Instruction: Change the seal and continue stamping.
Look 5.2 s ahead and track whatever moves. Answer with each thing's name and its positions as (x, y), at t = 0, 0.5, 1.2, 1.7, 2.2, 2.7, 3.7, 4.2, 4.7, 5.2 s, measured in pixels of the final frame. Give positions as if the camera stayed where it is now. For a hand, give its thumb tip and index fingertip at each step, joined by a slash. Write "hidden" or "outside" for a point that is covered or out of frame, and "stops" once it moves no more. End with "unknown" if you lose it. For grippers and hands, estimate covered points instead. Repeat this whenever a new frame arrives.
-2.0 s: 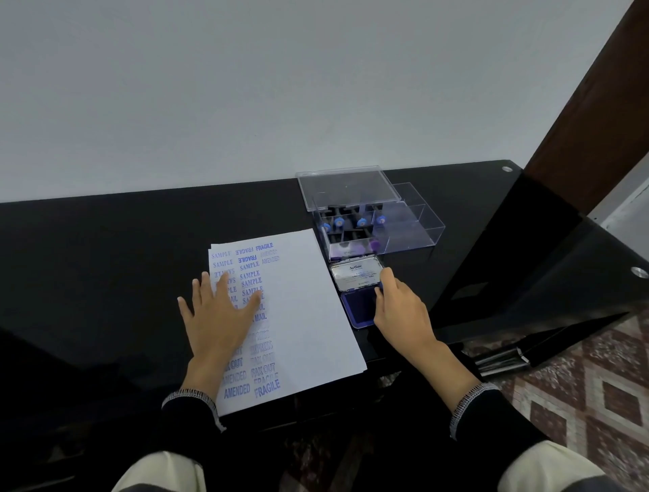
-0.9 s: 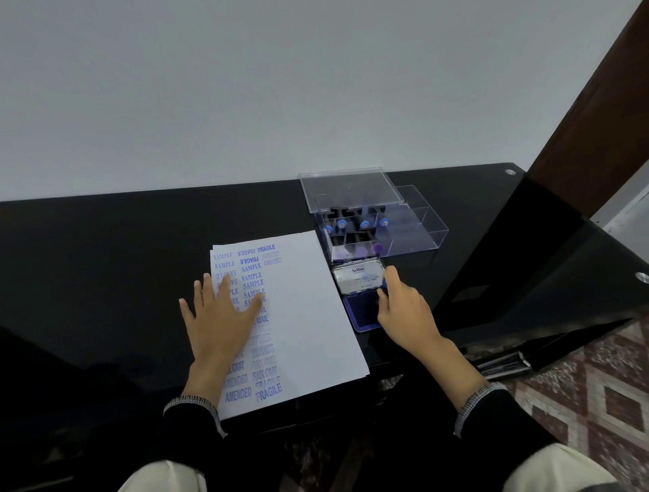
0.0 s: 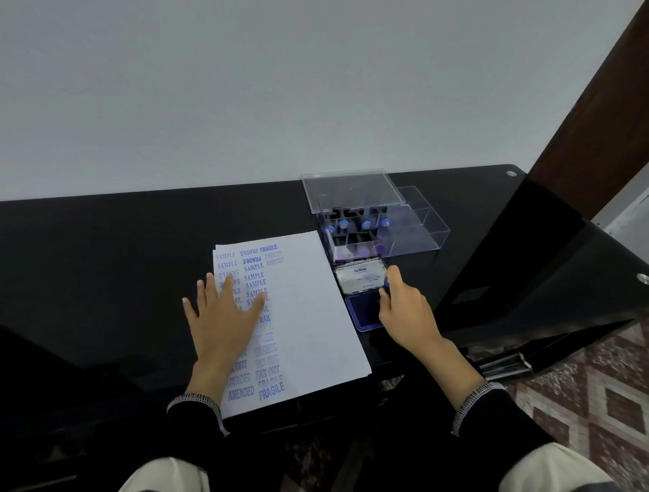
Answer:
blue-handled rubber stamp: (386, 285) (341, 276) (276, 255) stops
left hand: (261, 291)/(224, 272) (262, 295)/(255, 280) (260, 282)/(256, 267) (261, 282)/(257, 263) (261, 281)/(260, 264) (228, 281)/(217, 264) (234, 280)/(213, 266) stops
right hand: (383, 292)/(386, 286) (337, 270)/(339, 276) (269, 251)/(277, 251) (267, 253)/(275, 253) (270, 254)/(276, 254) (272, 263)/(276, 261) (269, 259)/(272, 257) stops

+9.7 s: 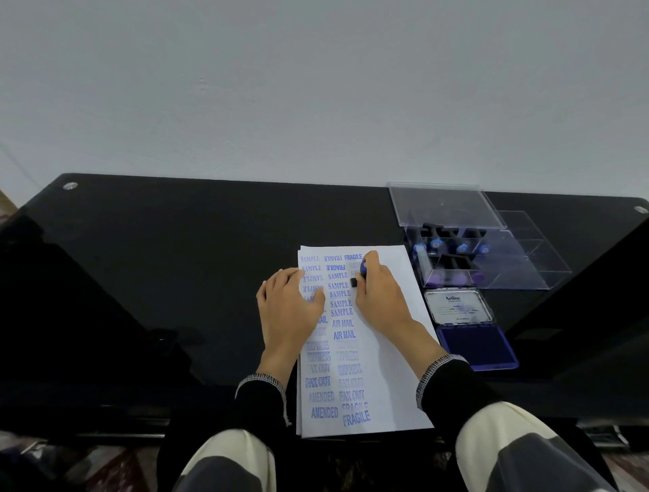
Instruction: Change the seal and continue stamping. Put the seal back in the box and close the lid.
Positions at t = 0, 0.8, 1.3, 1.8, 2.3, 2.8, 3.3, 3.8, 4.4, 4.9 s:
blue-handled rubber stamp: (362, 273) (420, 255) (402, 302) (435, 296) (552, 283) (523, 222) (493, 237) (505, 236) (506, 244) (506, 244)
Artline ink pad tin: (467, 326) (467, 326) (467, 326) (467, 326) (467, 326) (467, 326) (467, 326) (467, 326) (471, 328) (456, 315)
left hand: (318, 286)/(301, 270) (318, 285)/(302, 270) (318, 289)/(318, 288) (352, 296)/(345, 278) (425, 309)/(420, 292) (424, 310)/(420, 292) (428, 309)/(420, 293) (424, 309)/(419, 294) (435, 304)/(433, 291) (422, 300)/(429, 295)
right hand: (355, 274)/(362, 273) (417, 248)/(422, 248) (398, 304)/(405, 298) (433, 298)/(440, 296) (561, 286)/(561, 274) (521, 227)/(534, 223) (503, 234)/(508, 227) (514, 226)/(511, 223) (509, 327)/(501, 317) (483, 309)/(477, 298)

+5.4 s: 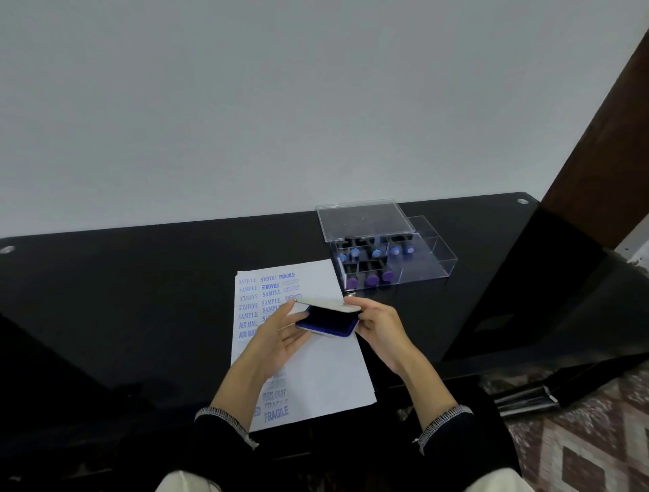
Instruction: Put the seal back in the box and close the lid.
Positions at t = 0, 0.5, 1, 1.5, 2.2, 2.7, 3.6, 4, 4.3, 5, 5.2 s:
Artline ink pad tin: (329, 315) (342, 310) (405, 267) (422, 243) (404, 264) (403, 262) (416, 263) stops
clear plastic lid: (365, 221) (365, 221) (365, 221) (365, 221) (365, 221) (365, 221) (366, 217) (364, 213) (355, 185) (386, 239) (396, 232)
left hand: (299, 302)/(306, 308) (316, 310)/(313, 310) (346, 292)/(337, 273) (367, 310)/(344, 264) (367, 308)/(344, 263) (354, 298)/(343, 263) (326, 227)/(323, 239) (325, 222)/(325, 225) (316, 205)/(316, 203) (333, 269)/(323, 258) (339, 254)/(346, 263)
right hand: (360, 318)/(343, 301) (366, 302)/(361, 297) (424, 270)/(435, 268) (439, 234)/(440, 228) (421, 251)/(430, 267) (415, 252)/(414, 259) (343, 306)/(391, 265) (343, 306)/(391, 265) (343, 305)/(392, 264) (437, 257)/(446, 245) (455, 250)/(451, 245)

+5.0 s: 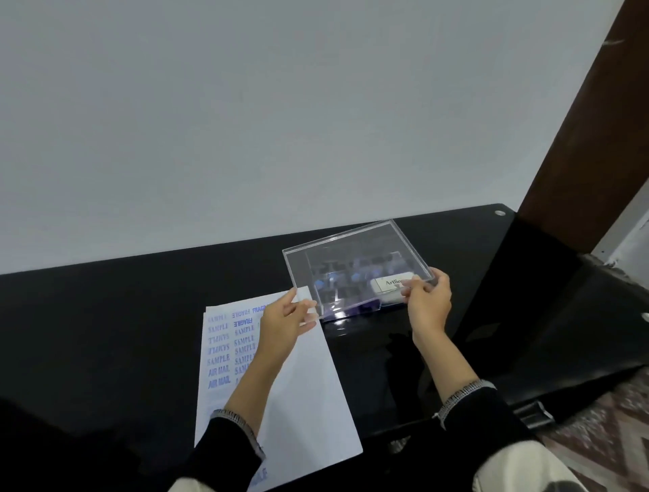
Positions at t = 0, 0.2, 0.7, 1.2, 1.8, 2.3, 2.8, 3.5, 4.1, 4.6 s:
Artline ink pad tin: (394, 287) (394, 287) (394, 287) (394, 287) (385, 268) (368, 245) stops
clear plastic lid: (359, 269) (369, 262) (370, 262) (371, 262) (356, 248) (339, 226) stops
clear plastic stamp box: (365, 281) (365, 281) (365, 281) (365, 281) (361, 262) (344, 239) stops
stack of stamped white paper: (271, 383) (271, 383) (271, 383) (271, 383) (271, 383) (271, 383) (273, 380) (210, 276) (229, 318) (256, 290)
left hand: (307, 301)/(297, 288) (314, 283)/(321, 293) (319, 279)/(327, 282) (308, 282)/(311, 287) (266, 335)/(250, 311) (266, 335)/(250, 313) (232, 337)/(197, 339) (144, 249)/(148, 249) (182, 318)/(173, 307) (212, 295)/(218, 295)
right hand: (417, 281)/(426, 268) (435, 272)/(431, 266) (440, 274)/(432, 272) (419, 277)/(443, 268) (333, 282)/(348, 262) (324, 264)/(334, 237) (296, 327)/(330, 314) (283, 245)/(288, 235) (292, 311)/(296, 298) (307, 295)/(306, 288)

